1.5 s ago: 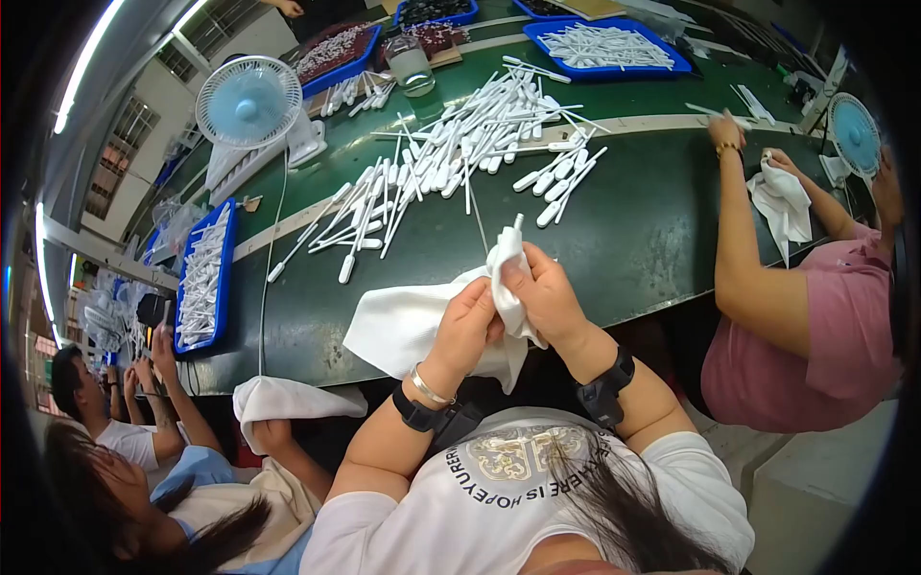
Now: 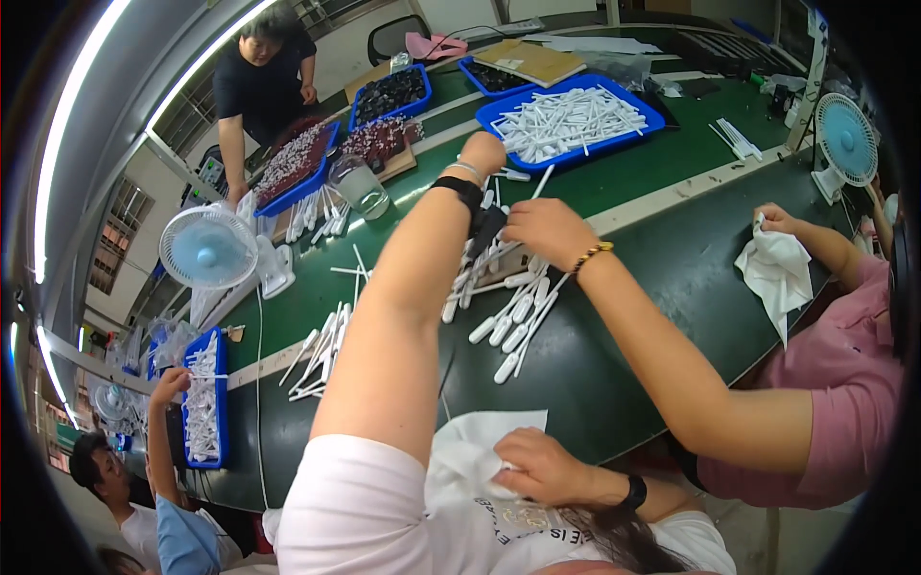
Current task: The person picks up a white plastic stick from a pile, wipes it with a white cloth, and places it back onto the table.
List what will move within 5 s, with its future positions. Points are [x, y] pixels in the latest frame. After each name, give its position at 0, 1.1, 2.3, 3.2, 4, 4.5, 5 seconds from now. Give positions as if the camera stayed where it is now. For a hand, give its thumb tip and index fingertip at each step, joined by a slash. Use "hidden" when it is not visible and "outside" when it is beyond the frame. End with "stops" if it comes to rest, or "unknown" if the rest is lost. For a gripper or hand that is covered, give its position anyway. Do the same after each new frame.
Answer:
white cloth: [478, 453] [481, 462] [488, 469] [520, 470] [466, 469] [454, 472] [452, 469]
left hand: [501, 161]/[491, 158] [483, 453]/[477, 417] [460, 413]/[453, 401] [503, 431]/[496, 403] [404, 369]/[409, 355] [416, 296]/[425, 289] [419, 427]/[418, 408]
right hand: [499, 477]/[498, 463] [563, 396]/[522, 382] [501, 486]/[493, 436] [487, 487]/[486, 440] [490, 435]/[474, 407] stops

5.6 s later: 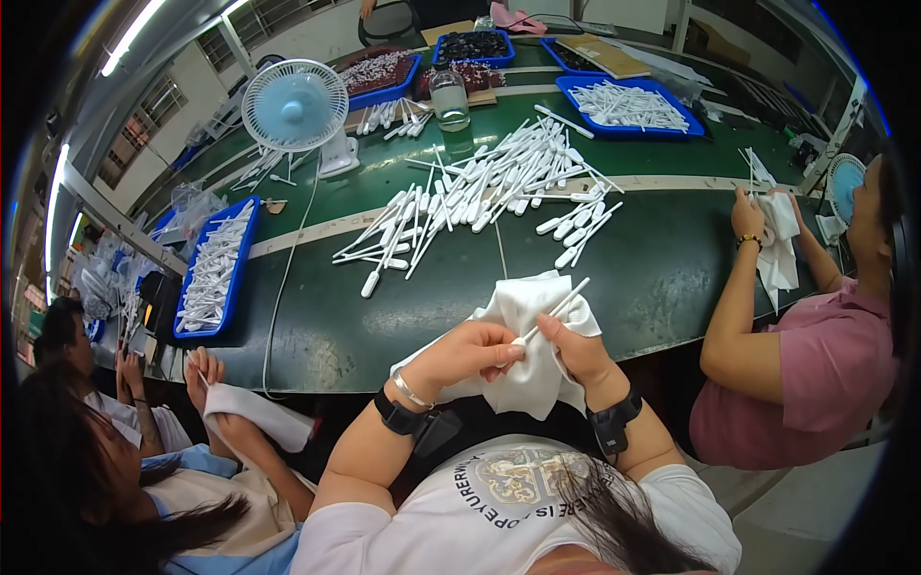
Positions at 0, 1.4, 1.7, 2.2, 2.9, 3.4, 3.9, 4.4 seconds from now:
white cloth: [525, 338] [499, 327] [508, 336] [511, 321] [498, 329] [493, 329] [509, 337] [510, 336]
white plastic stick: [547, 316] [464, 281] [515, 290] [539, 324] [539, 319] [531, 336] [515, 338] [519, 296]
left hand: [516, 345]/[517, 354] [473, 323]/[484, 320] [509, 334]/[510, 328] [508, 361]/[509, 354] [493, 340]/[498, 362] [494, 350]/[497, 376] [479, 352]/[490, 374] [484, 328]/[497, 342]
right hand: [543, 319]/[531, 293] [513, 311]/[503, 285] [533, 336]/[517, 293] [526, 342]/[517, 322] [517, 337]/[506, 317] [539, 332]/[522, 304] [549, 303]/[542, 281] [533, 317]/[520, 299]

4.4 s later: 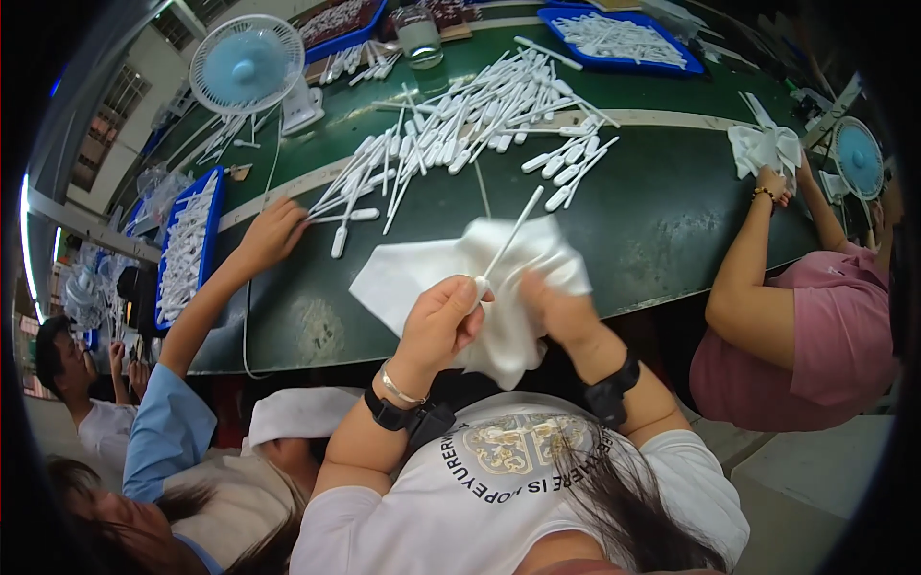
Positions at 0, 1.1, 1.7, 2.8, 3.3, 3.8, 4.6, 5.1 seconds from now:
white cloth: [497, 295] [525, 290] [497, 286] [482, 288] [483, 296] [488, 299] [493, 297] [553, 269]
white plastic stick: [504, 247] hidden [477, 231] [431, 224] [446, 221] [430, 230] [423, 225] [497, 132]
left hand: [466, 287]/[482, 301] [468, 277]/[496, 271] [487, 250]/[491, 249] [447, 233]/[452, 240] [447, 227]/[453, 233] [460, 242]/[466, 244] [440, 235]/[449, 239] [506, 127]/[517, 134]
right hand: [521, 272]/[505, 250] [500, 354]/[471, 322] [478, 268]/[472, 253] [466, 277]/[464, 261] [476, 269]/[467, 254] [491, 268]/[479, 256] [498, 278]/[480, 260] [560, 262]/[566, 229]

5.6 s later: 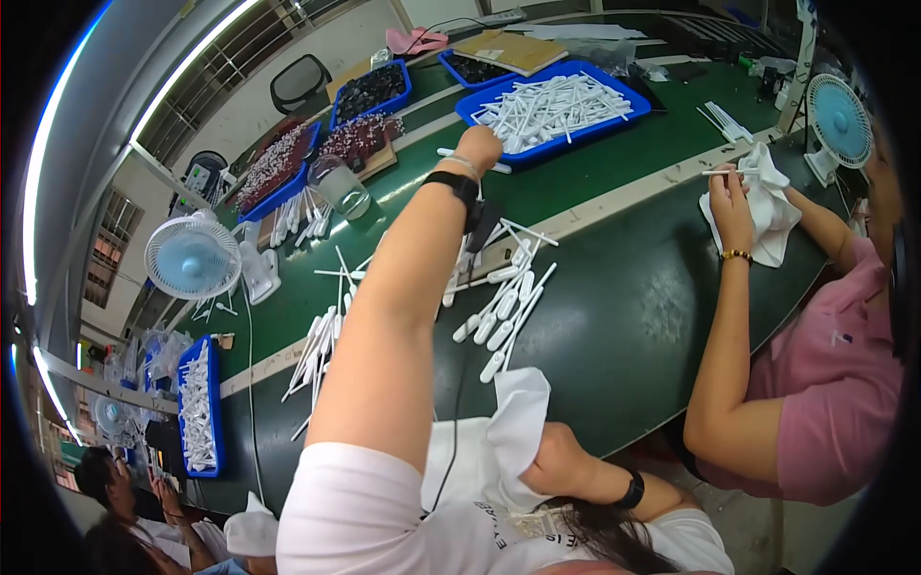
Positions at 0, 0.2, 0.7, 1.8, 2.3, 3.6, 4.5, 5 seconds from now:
white cloth: [497, 438] [501, 437] [477, 451] [474, 455] [451, 451] [472, 456] [463, 471] [491, 452]
white plastic stick: [477, 143] [494, 109] hidden hidden hidden hidden hidden hidden
white plastic stick: hidden hidden hidden hidden [358, 412] [454, 422] [480, 427] [447, 443]
left hand: [491, 146]/[496, 139] [495, 126]/[497, 114] [435, 235]/[437, 233] [399, 343]/[380, 324] [388, 440]/[398, 427] [460, 468]/[455, 457] [458, 469]/[473, 465] [434, 476]/[454, 474]
right hand: [508, 451]/[500, 436] [511, 455]/[503, 440] [520, 440]/[509, 425] [522, 433]/[510, 416] [479, 420]/[467, 391] [509, 438]/[481, 417] [470, 474]/[453, 457] [518, 422]/[501, 394]

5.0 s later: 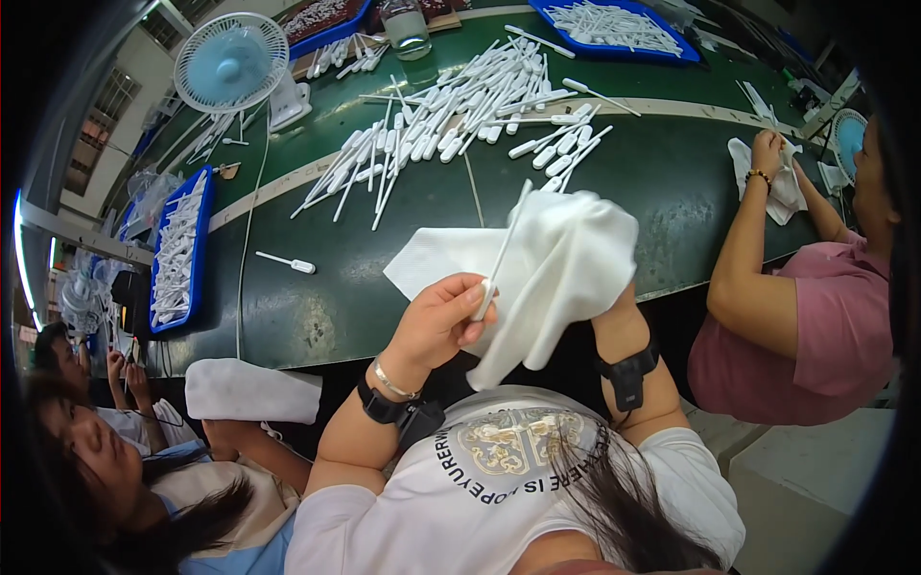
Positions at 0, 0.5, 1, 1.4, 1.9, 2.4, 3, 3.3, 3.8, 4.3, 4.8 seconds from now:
white cloth: [540, 273] [505, 282] [510, 298] [489, 290] [494, 299] [512, 299] [536, 280] [537, 284] [541, 276] [526, 288] [545, 277]
white plastic stick: [501, 252] [489, 195] [410, 236] [444, 238] [445, 239] [458, 240] [537, 99] [561, 43] hidden hidden hidden
left hand: [479, 289]/[497, 294] [472, 234]/[478, 227] [390, 221]/[409, 223] [456, 230]/[468, 242] [460, 232]/[473, 240] [486, 257]/[496, 256] [520, 112]/[520, 117] [559, 55]/[559, 50] [561, 37]/[563, 34] [525, 155]/[512, 148] [492, 252]/[497, 255]
right hand: [577, 239]/[560, 213] [530, 240]/[504, 225] [525, 263]/[511, 252] [479, 285]/[477, 267] [492, 275]/[483, 256] [530, 253]/[492, 258] [564, 237]/[551, 218] [569, 264]/[545, 247] [571, 268]/[545, 251] [574, 258]/[547, 246] [545, 235]/[533, 215]

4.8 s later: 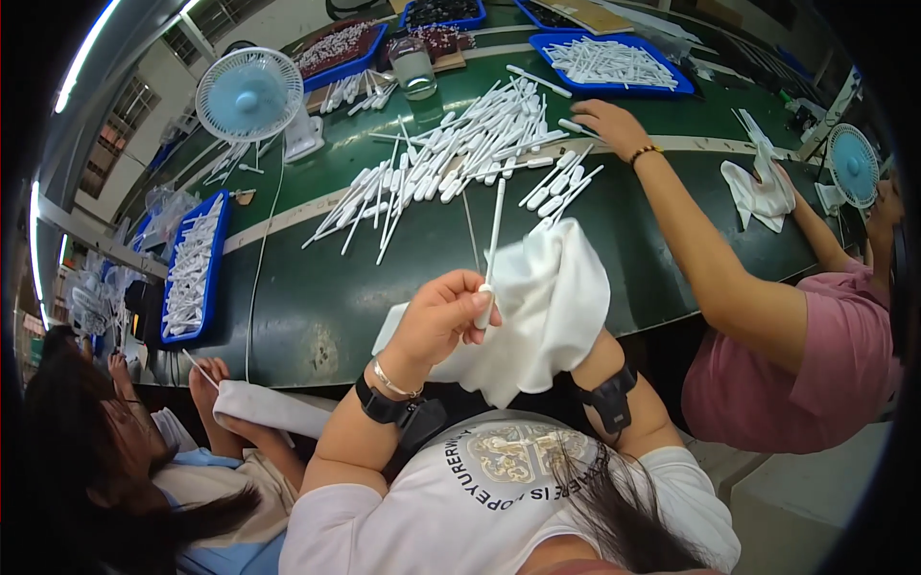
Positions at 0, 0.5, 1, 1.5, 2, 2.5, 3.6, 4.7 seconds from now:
white cloth: [532, 313] [509, 315] [501, 318] [512, 317] [528, 313] [521, 314] [536, 300] [494, 325]
white plastic stick: [492, 252] [472, 274] [499, 279] [506, 306] [498, 318] [489, 304] [489, 306] [412, 267]
left hand: [481, 291]/[487, 294] [467, 312]/[471, 309] [490, 320]/[495, 315] [489, 338]/[487, 328] [474, 335]/[490, 344] [447, 322]/[447, 316] [444, 321]/[459, 327] [401, 254]/[419, 260]
right hand: [532, 274]/[522, 256] [528, 298]/[521, 276] [501, 309]/[496, 283] [511, 269]/[515, 244] [529, 288]/[535, 255] [537, 278]/[551, 250] [579, 255]/[577, 236] [484, 308]/[481, 295]

